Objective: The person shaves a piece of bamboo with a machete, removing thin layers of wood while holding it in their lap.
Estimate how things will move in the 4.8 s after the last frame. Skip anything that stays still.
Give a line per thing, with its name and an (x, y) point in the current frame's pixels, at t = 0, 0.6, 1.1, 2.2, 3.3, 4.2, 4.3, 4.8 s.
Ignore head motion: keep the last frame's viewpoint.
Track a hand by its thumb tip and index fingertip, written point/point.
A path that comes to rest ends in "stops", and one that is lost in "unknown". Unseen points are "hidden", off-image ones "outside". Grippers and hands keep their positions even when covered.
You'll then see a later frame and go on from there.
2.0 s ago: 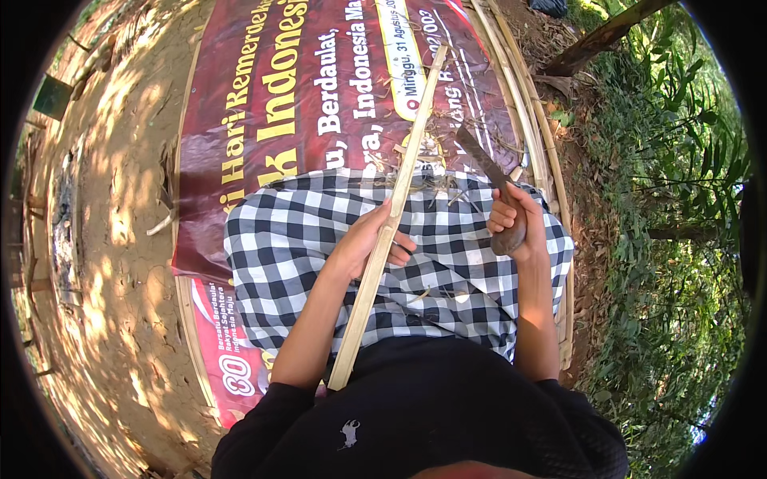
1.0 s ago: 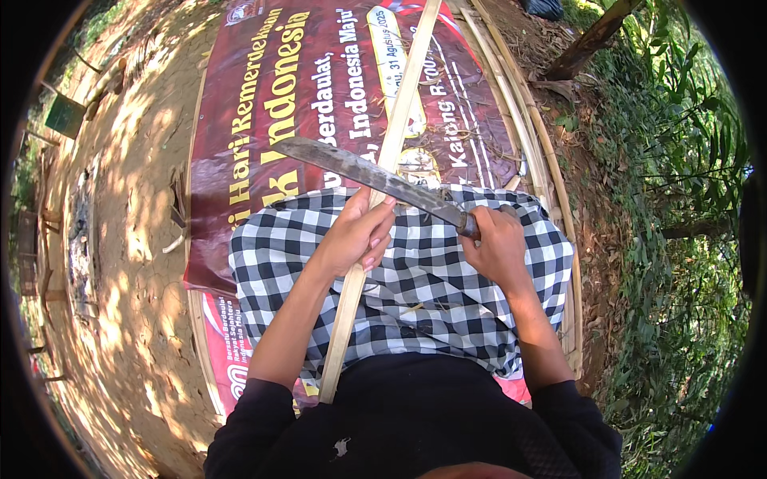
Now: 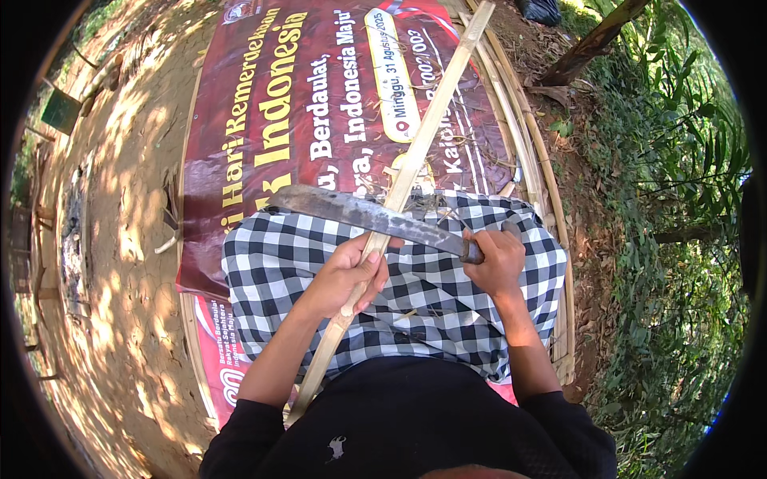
long split bamboo strip: (376, 245) (391, 259) (391, 255) (399, 264) (403, 257) (403, 269) (401, 272) (395, 275)
machete with dark handle: (393, 224) (398, 241) (434, 172) (453, 162) (444, 192) (480, 154) (469, 156) (444, 226)
left hand: (380, 248)/(392, 261) (388, 273)/(394, 290) (388, 276)/(394, 294) (377, 311)/(382, 326) (376, 327)/(384, 337) (365, 352)/(368, 363) (366, 350)/(370, 360) (366, 345)/(370, 357)
right hand: (468, 237)/(475, 248) (475, 233)/(476, 232) (488, 216)/(496, 214) (500, 206)/(508, 206) (494, 217)/(498, 211) (519, 189)/(523, 187) (511, 195)/(516, 192) (505, 205)/(508, 198)

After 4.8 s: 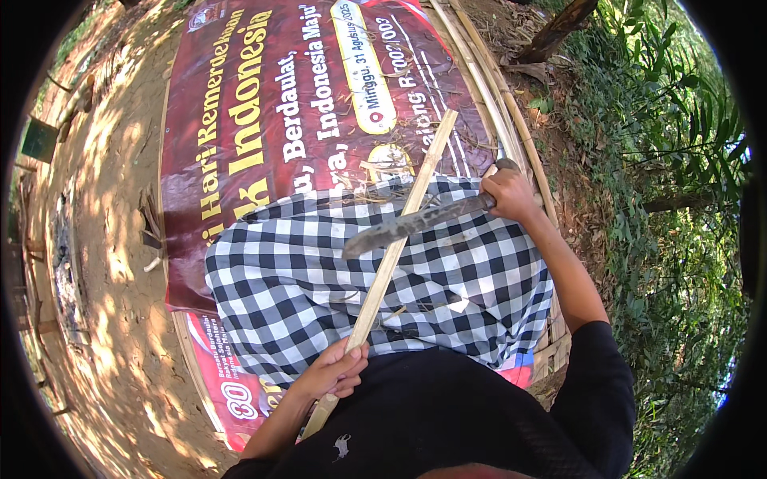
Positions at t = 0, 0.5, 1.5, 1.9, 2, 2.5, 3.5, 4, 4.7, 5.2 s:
long split bamboo strip: (383, 273) (356, 259) (374, 256) (386, 258) (388, 263) (397, 261) (399, 265) (379, 259) (359, 230) (382, 220)
machete with dark handle: (431, 217) (506, 144) (405, 166) (423, 175) (456, 127) (433, 169) (517, 127) (433, 186) (445, 144) (365, 233)
left hand: (360, 348)/(366, 359) (356, 299)/(370, 295) (373, 280)/(381, 289) (374, 302)/(382, 310) (374, 309)/(381, 318) (374, 328)/(379, 335) (360, 353)/(364, 359) (359, 317)/(375, 317) (364, 239)/(374, 234) (375, 241)/(387, 252)
right hand: (493, 191)/(495, 183) (503, 182)/(510, 187) (459, 196)/(467, 194) (473, 202)/(480, 198) (486, 184)/(495, 183) (485, 199)/(493, 195) (526, 165)/(532, 165) (497, 219)/(500, 214) (483, 214)/(493, 220) (435, 255)/(439, 247)

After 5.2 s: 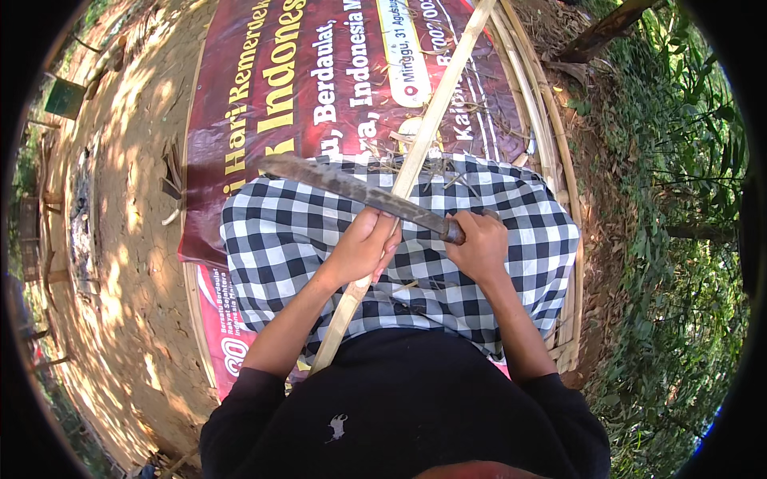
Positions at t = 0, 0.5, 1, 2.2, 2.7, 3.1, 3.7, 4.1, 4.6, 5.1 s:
long split bamboo strip: (401, 188) (399, 204) (393, 208) (407, 231) (394, 229) (391, 225) (389, 212) (401, 223) (415, 221) (396, 225)
machete with dark handle: (383, 201) (465, 108) (423, 152) (566, 116) (386, 210) (418, 151) (395, 176) (407, 186) (406, 241) (449, 154)
left hand: (392, 208)/(403, 221) (385, 228)/(401, 242) (378, 228)/(392, 249) (372, 284)/(381, 301) (393, 252)/(403, 241) (388, 253)/(397, 232) (387, 241)/(404, 231) (390, 256)/(409, 248) (391, 276)/(411, 267) (376, 258)/(399, 249)
right hand: (452, 232)/(457, 225) (492, 174)/(504, 180) (479, 202)/(485, 199) (560, 149)/(565, 157) (458, 238)/(461, 232) (477, 196)/(486, 195) (463, 221)/(469, 215) (467, 219)/(474, 214) (484, 207)/(492, 203) (503, 201)/(510, 197)

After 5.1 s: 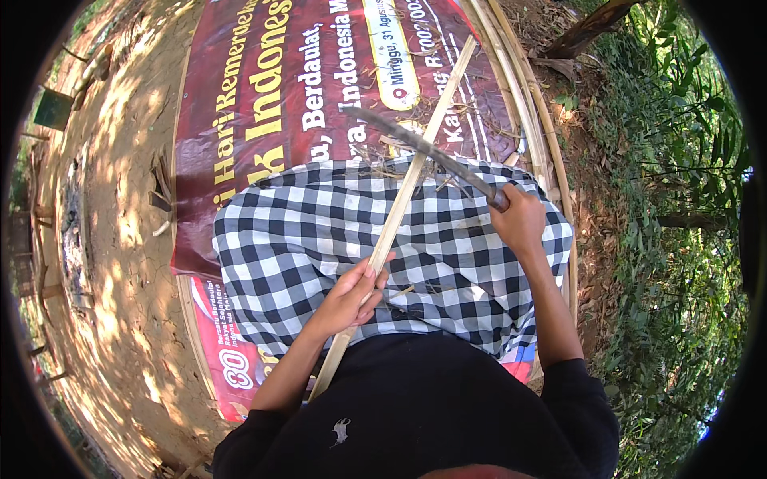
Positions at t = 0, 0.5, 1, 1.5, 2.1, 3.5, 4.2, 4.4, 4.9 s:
long split bamboo strip: (389, 231) (385, 213) (388, 223) (399, 224) (399, 225) (394, 220) (393, 234) stops
machete with dark handle: (440, 157) (365, 230) (347, 259) (404, 166) (405, 195) (346, 248) (470, 110) (410, 184) (426, 183)
left hand: (371, 266)/(393, 255) (371, 245)/(383, 249) (364, 239)/(384, 244) (374, 251)/(391, 251) (365, 272)/(382, 280) (380, 255)/(385, 265) (367, 287)/(379, 291) (370, 292)/(381, 297) (364, 301)/(375, 308)
right hand: (495, 202)/(502, 197) (445, 250)/(445, 243) (432, 261)/(430, 250) (463, 218)/(471, 214) (478, 214)/(483, 211) (424, 250)/(433, 243) (509, 165)/(517, 165) (480, 193)/(489, 189) (503, 183)/(508, 177)

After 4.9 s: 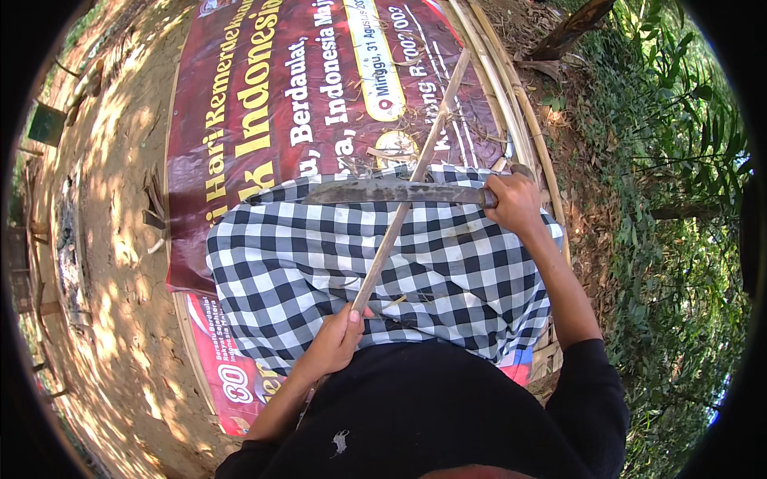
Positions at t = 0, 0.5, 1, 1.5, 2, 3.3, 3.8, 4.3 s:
long split bamboo strip: (387, 242) (350, 218) (363, 233) (402, 229) (409, 231) (380, 246) (385, 234) (380, 233)
machete with dark handle: (417, 193) (506, 138) (427, 132) (466, 135) (452, 154) (365, 214) (389, 184) (358, 211)
left hand: (359, 312)/(370, 318) (324, 272)/(353, 258) (329, 245)/(358, 256) (336, 263)/(371, 268) (401, 225)/(414, 219) (392, 220)/(390, 259) (396, 205)/(412, 231) (390, 212)/(401, 233)
right hand: (493, 190)/(498, 183) (504, 173)/(512, 184) (469, 201)/(484, 216) (493, 213)/(505, 232) (485, 222)/(495, 236) (444, 246)/(450, 238) (466, 230)/(471, 223) (454, 221)/(457, 209)

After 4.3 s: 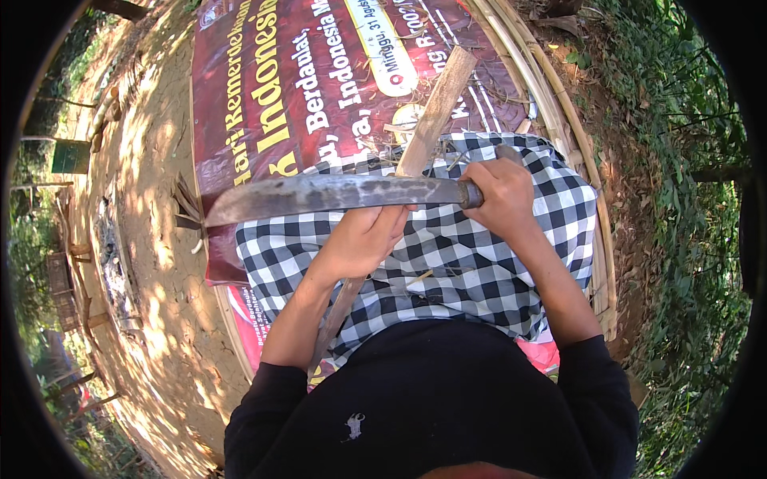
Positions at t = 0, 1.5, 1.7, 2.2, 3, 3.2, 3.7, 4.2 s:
long split bamboo strip: (388, 210) (387, 238) (386, 241) (367, 256) (387, 242) (396, 239) (382, 246) (392, 242)
machete with dark handle: (372, 190) (362, 219) (360, 226) (533, 87) (365, 198) (381, 185) (422, 135) (440, 125)
left hand: (395, 187)/(411, 207) (392, 223)/(410, 239) (395, 229)/(410, 244) (368, 230)/(388, 247) (395, 233)/(402, 247) (404, 230)/(410, 242) (393, 222)/(398, 234) (400, 226)/(404, 239)
right hand: (473, 190)/(473, 177) (456, 222)/(457, 214) (452, 222)/(454, 214) (571, 135)/(581, 141) (458, 200)/(460, 190) (466, 200)/(470, 193) (489, 171)/(497, 164) (496, 168)/(504, 163)

